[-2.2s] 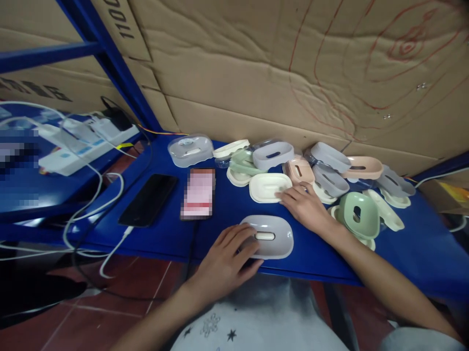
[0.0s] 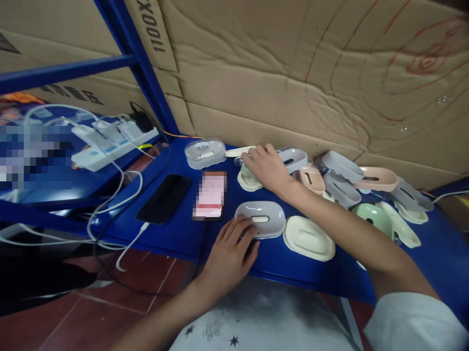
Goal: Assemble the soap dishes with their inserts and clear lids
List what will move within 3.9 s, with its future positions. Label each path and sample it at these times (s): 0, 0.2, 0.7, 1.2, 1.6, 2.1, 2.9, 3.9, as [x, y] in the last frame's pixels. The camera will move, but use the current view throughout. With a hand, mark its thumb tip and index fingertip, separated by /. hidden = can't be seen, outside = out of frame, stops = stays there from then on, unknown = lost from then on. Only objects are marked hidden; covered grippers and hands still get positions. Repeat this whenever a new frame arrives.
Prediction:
grey soap dish with slotted insert: [260, 219] [262, 225] [268, 228] [266, 228] [266, 229] [268, 228] [216, 138] [226, 143]
clear lid with sticker: [260, 168] [267, 168] [285, 244] [268, 224] [268, 225] [269, 224] [217, 134] [227, 139]
left hand: [255, 240]/[261, 230] [257, 243]/[259, 236] [257, 246]/[263, 223] [257, 244]/[256, 221] [256, 244]/[255, 221] [258, 248]/[261, 221] [214, 146]/[211, 126] [226, 153]/[219, 132]
right hand: [251, 161]/[245, 159] [290, 167]/[274, 156] [306, 243]/[286, 230] [289, 248]/[275, 222] [286, 247]/[273, 223] [286, 247]/[273, 225] [296, 238]/[287, 214] [233, 171]/[234, 174]

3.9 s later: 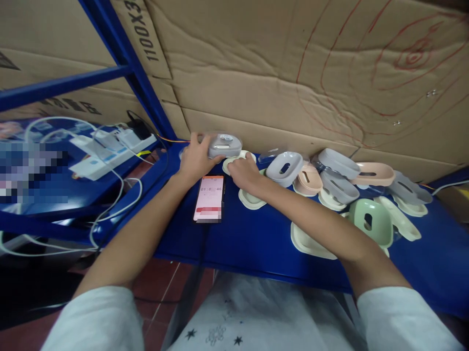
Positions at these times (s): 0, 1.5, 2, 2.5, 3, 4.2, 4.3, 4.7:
grey soap dish with slotted insert: [223, 146] [238, 159] stops
cream soap dish base: [311, 241] [318, 232] [314, 219] stops
clear lid with sticker: [224, 142] [238, 156] stops
cream soap dish base: [235, 164] [277, 246] [276, 239] [276, 239] [273, 252] hidden hidden hidden
grey slotted insert: [284, 168] [284, 168] [278, 162] [278, 169] [277, 227] [276, 234] [277, 236] [278, 248]
clear lid with sticker: [270, 155] [270, 155] [270, 155] [270, 155] [270, 155] [271, 149] [272, 154] [289, 210]
left hand: [224, 156]/[215, 136] [252, 257]/[265, 252] [269, 261]/[270, 253] [264, 259]/[268, 254] [264, 255]/[269, 234] [263, 255]/[266, 240] [263, 257]/[267, 243] [266, 268]/[260, 249]
right hand: [231, 174]/[232, 176] [323, 254]/[313, 240] [298, 181]/[283, 170] [286, 183]/[277, 174] [272, 254]/[264, 240] [282, 148]/[278, 132] [284, 144]/[279, 140] [320, 214]/[307, 197]

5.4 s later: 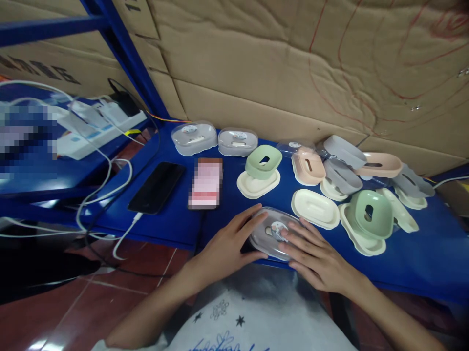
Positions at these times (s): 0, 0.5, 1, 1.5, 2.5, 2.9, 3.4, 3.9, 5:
grey slotted insert: [275, 234] [274, 231] [271, 232] [232, 182] [259, 166] stops
clear lid with sticker: [277, 230] [276, 229] [273, 229] [232, 178] [260, 162] stops
green slotted insert: [264, 162] [264, 162] [264, 162] [265, 154] [272, 210] [267, 222] [272, 226] [280, 226] [276, 228]
cream soap dish base: [257, 184] [257, 184] [257, 184] [255, 198] [250, 232] [258, 244] hidden hidden hidden
clear lid with sticker: [292, 148] [292, 148] [292, 148] [292, 148] [292, 148] [292, 148] [292, 148] [291, 147] [278, 224]
left hand: [264, 254]/[268, 213] [260, 251]/[266, 215] [263, 254]/[268, 212] [228, 203]/[214, 165] [249, 187]/[255, 167] [245, 245]/[249, 226] [258, 250]/[265, 235] [265, 247]/[269, 232] [263, 248]/[263, 209]
right hand: [294, 262]/[280, 246] [297, 258]/[276, 247] [293, 260]/[275, 245] [261, 192]/[257, 170] [290, 227]/[270, 218] [281, 241]/[266, 232] [287, 253]/[269, 241] [284, 152]/[294, 137] [286, 248]/[279, 221]

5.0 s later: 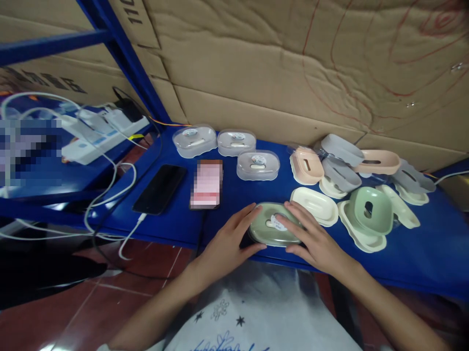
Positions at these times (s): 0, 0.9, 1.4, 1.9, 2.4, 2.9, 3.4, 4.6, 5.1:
cream soap dish base: [315, 206] [315, 206] [321, 206] [301, 203] [294, 208] [285, 219] hidden hidden hidden
green slotted insert: [275, 226] [276, 227] [238, 136] stops
clear lid with sticker: [277, 222] [278, 223] [240, 129] stops
green slotted insert: [371, 210] [371, 210] [371, 210] [371, 210] [342, 207] [287, 202] [288, 203] [287, 210] [283, 203]
clear lid with sticker: hidden hidden [298, 150] [298, 150] [298, 150] [298, 150] [293, 148] [288, 206] [285, 200]
left hand: [263, 246]/[261, 208] [263, 244]/[264, 208] [232, 152]/[223, 119] [236, 153]/[235, 125] [273, 214]/[272, 211] [267, 216]/[277, 209] [271, 216]/[276, 210] [268, 220]/[287, 194] [271, 217]/[282, 190]
right hand: [285, 246]/[278, 219] [284, 250]/[283, 220] [304, 225]/[305, 205] [316, 218]/[310, 201] [344, 229]/[339, 216] [296, 225]/[290, 217] [291, 153]/[295, 139] [294, 229]/[290, 200] [290, 223]/[289, 193]

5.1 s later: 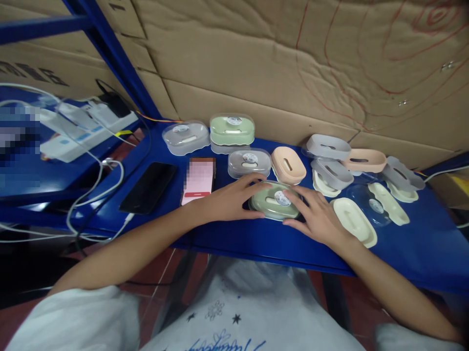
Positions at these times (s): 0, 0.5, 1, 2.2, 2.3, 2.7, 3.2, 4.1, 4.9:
grey slotted insert: [249, 164] [249, 164] [254, 164] [265, 163] stops
clear lid with sticker: [250, 160] [250, 160] [254, 160] [267, 153] [267, 153] [267, 153] hidden hidden hidden
green slotted insert: [276, 202] [275, 204] [275, 203] [268, 197] [268, 195] [267, 188] [277, 147] [273, 142] [273, 142]
clear lid with sticker: [278, 199] [277, 200] [277, 199] [270, 193] [270, 191] [269, 183] [279, 142] [275, 135] [275, 135]
cream soap dish base: [355, 221] [355, 221] [355, 221] [355, 221] [355, 221] [355, 221] [355, 221] [284, 214] [279, 218]
pink slotted insert: [289, 164] [289, 164] [289, 164] [289, 164] [289, 164] [289, 164] [289, 164] [302, 162] [279, 203]
left hand: [264, 216]/[275, 188] [262, 219]/[274, 189] [253, 180]/[249, 167] [256, 215]/[266, 195] [257, 208]/[267, 192] [259, 203]/[265, 185] [273, 161]/[272, 143] [266, 227]/[276, 210] [262, 218]/[269, 205]
right hand: [283, 221]/[283, 191] [282, 224]/[277, 194] [299, 210]/[289, 182] [324, 184]/[327, 172] [323, 185]/[325, 174] [320, 187]/[315, 175] [313, 190]/[309, 179] [301, 191]/[297, 175] [289, 223]/[286, 214]

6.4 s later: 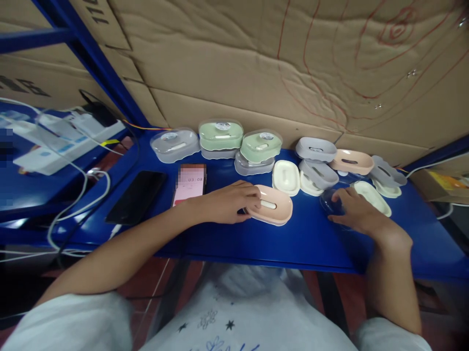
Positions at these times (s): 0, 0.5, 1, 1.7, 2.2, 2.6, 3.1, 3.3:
pink slotted insert: [270, 205] [269, 209] [273, 210] [267, 207] [268, 207] [268, 207] [268, 188] [247, 144]
clear lid with sticker: [336, 202] [309, 205] [274, 206] [270, 204] [271, 204] [270, 204] [271, 183] [248, 135]
left hand: [252, 214]/[259, 212] [252, 228]/[258, 221] [258, 224]/[277, 195] [254, 227]/[272, 193] [255, 229]/[274, 190] [256, 226]/[274, 192] [258, 209]/[265, 174] [247, 166]/[239, 131]
right hand: [330, 216]/[333, 203] [314, 223]/[311, 206] [283, 228]/[270, 206] [274, 229]/[265, 204] [274, 227]/[265, 205] [271, 227]/[262, 204] [287, 212]/[293, 179] [284, 203]/[287, 176]

